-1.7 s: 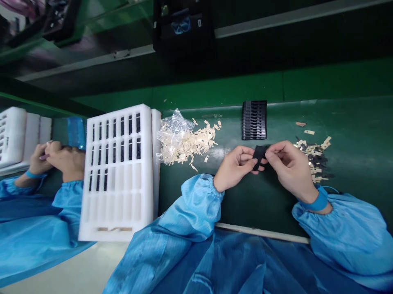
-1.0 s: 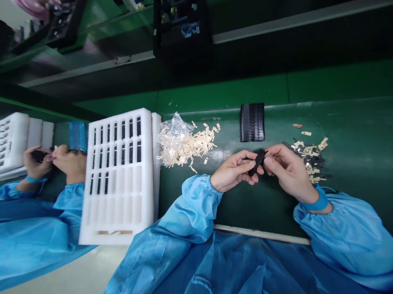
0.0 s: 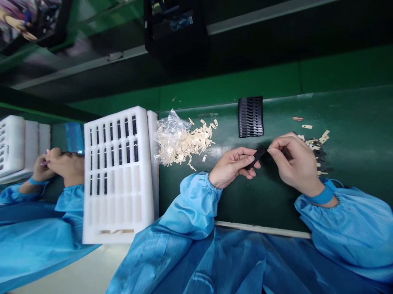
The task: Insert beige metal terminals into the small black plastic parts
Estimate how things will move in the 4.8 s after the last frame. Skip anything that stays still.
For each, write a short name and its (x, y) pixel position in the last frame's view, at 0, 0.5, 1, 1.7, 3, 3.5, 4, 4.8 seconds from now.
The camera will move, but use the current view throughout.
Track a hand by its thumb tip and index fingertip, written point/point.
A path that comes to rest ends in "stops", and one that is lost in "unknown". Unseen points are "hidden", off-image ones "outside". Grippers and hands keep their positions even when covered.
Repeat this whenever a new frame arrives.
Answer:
small black plastic part: (255, 158) (260, 156) (259, 158) (270, 164) (259, 152) (332, 59) stops
small black plastic part: hidden hidden hidden hidden hidden (252, 133) (259, 154) (248, 148)
left hand: (257, 157)/(257, 156) (258, 159)/(257, 156) (256, 158)/(258, 154) (257, 163)/(258, 162) (249, 147)/(253, 150) (247, 135)/(245, 135) (260, 160)/(249, 157) (252, 148)/(252, 151)
right hand: (271, 148)/(272, 152) (271, 145)/(272, 151) (279, 142)/(281, 127) (273, 148)/(258, 160) (278, 136)/(274, 139) (278, 139)/(270, 136) (293, 143)/(294, 143) (286, 141)/(284, 140)

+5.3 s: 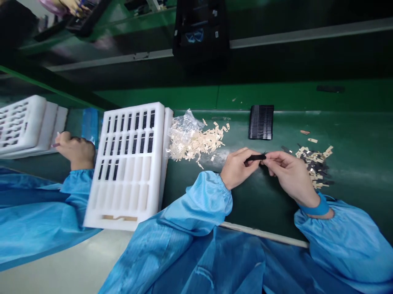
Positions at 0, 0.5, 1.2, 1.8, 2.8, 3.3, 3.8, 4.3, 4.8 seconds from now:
small black plastic part: (255, 158) (245, 152) (222, 136) (250, 156) (248, 156) (233, 143) (256, 160) (255, 152) (259, 155)
beige and black terminal piece: (263, 163) (261, 156) (261, 156) (262, 159) (260, 157) (279, 154) (265, 161) (267, 155) (268, 154)
left hand: (257, 161)/(263, 158) (249, 156)/(253, 153) (219, 141)/(221, 142) (254, 160)/(256, 158) (256, 157)/(254, 155) (244, 141)/(241, 144) (256, 164)/(257, 156) (259, 158)/(260, 151) (264, 161)/(264, 153)
right hand: (263, 158)/(263, 160) (266, 157)/(266, 159) (267, 157)/(266, 160) (267, 159)/(267, 161) (255, 164)/(254, 166) (288, 147)/(282, 149) (266, 157)/(265, 169) (269, 157)/(273, 159) (268, 157)/(270, 157)

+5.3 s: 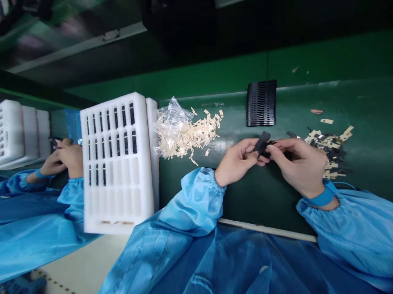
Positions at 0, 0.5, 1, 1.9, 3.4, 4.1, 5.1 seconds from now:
left hand: (267, 152)/(266, 143) (266, 153)/(266, 143) (266, 153)/(265, 143) (269, 154)/(267, 145) (264, 153)/(262, 148) (268, 158)/(265, 150) (258, 150)/(263, 142)
right hand: (270, 148)/(272, 147) (270, 148)/(272, 147) (270, 148)/(271, 147) (270, 148)/(273, 149) (271, 148)/(273, 150) (273, 151)/(277, 152) (274, 146)/(283, 129)

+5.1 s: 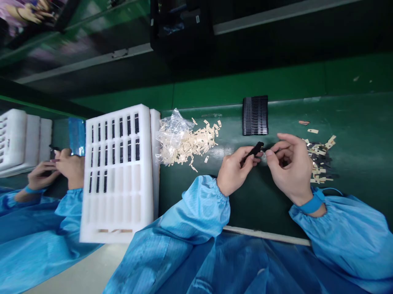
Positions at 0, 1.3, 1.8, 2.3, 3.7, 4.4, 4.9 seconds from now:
small black plastic part: (253, 152) (258, 156) (257, 155) (260, 153) (261, 158) stops
left hand: (254, 157)/(258, 149) (258, 162)/(262, 153) (257, 160)/(261, 152) (263, 160)/(264, 155) (260, 159)/(260, 169) (264, 161)/(261, 171) (264, 161)/(261, 170)
right hand: (268, 153)/(275, 138) (268, 155)/(272, 156) (271, 152)/(277, 141) (266, 154)/(270, 155) (284, 147)/(284, 151) (277, 151)/(279, 155) (276, 150)/(279, 155)

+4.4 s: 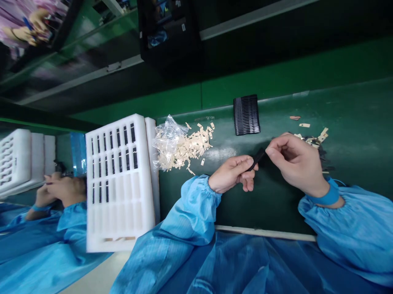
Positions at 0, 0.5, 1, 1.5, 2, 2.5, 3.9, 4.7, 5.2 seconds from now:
small black plastic part: (257, 158) (257, 158) (256, 159) (259, 164) (263, 157) (263, 153) (317, 64) stops
small black plastic part: hidden hidden hidden hidden hidden hidden (249, 149) (241, 158) (236, 154)
beige and black terminal piece: hidden hidden hidden hidden hidden hidden (278, 139) (253, 152) (248, 152)
left hand: (256, 159)/(256, 169) (255, 160)/(255, 168) (255, 160)/(255, 169) (254, 165)/(255, 173) (254, 159)/(256, 168) (252, 159)/(253, 165) (251, 154)/(248, 148) (246, 158)/(249, 153) (242, 157)/(241, 154)
right hand: (268, 148)/(271, 152) (267, 148)/(271, 152) (262, 152)/(253, 149) (268, 149)/(256, 159) (260, 157)/(252, 147) (264, 148)/(257, 149) (282, 141)/(281, 145) (253, 152)/(252, 153) (250, 155)/(248, 154)

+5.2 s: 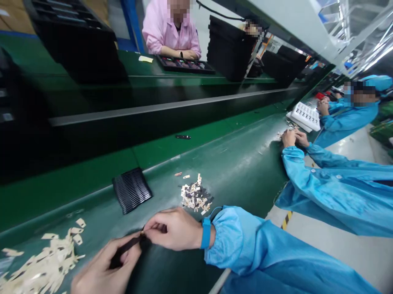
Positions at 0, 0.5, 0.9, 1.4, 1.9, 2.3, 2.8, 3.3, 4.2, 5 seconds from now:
small black plastic part: (127, 246) (125, 246) (123, 246) (131, 244) (117, 244) (134, 243) (79, 256) (137, 248) (89, 243) (147, 229)
beige and black terminal piece: (143, 232) (143, 231) (144, 230) (146, 231) (146, 228) (146, 232) (152, 222) (148, 230) (156, 215) (156, 219)
right hand: (146, 235)/(144, 235) (151, 233)/(146, 233) (148, 230)/(147, 227) (149, 234)/(148, 237) (154, 222)/(152, 226) (148, 233)/(147, 236) (157, 221)/(155, 220) (151, 225)/(154, 230) (156, 215)/(164, 212) (151, 228)/(157, 225)

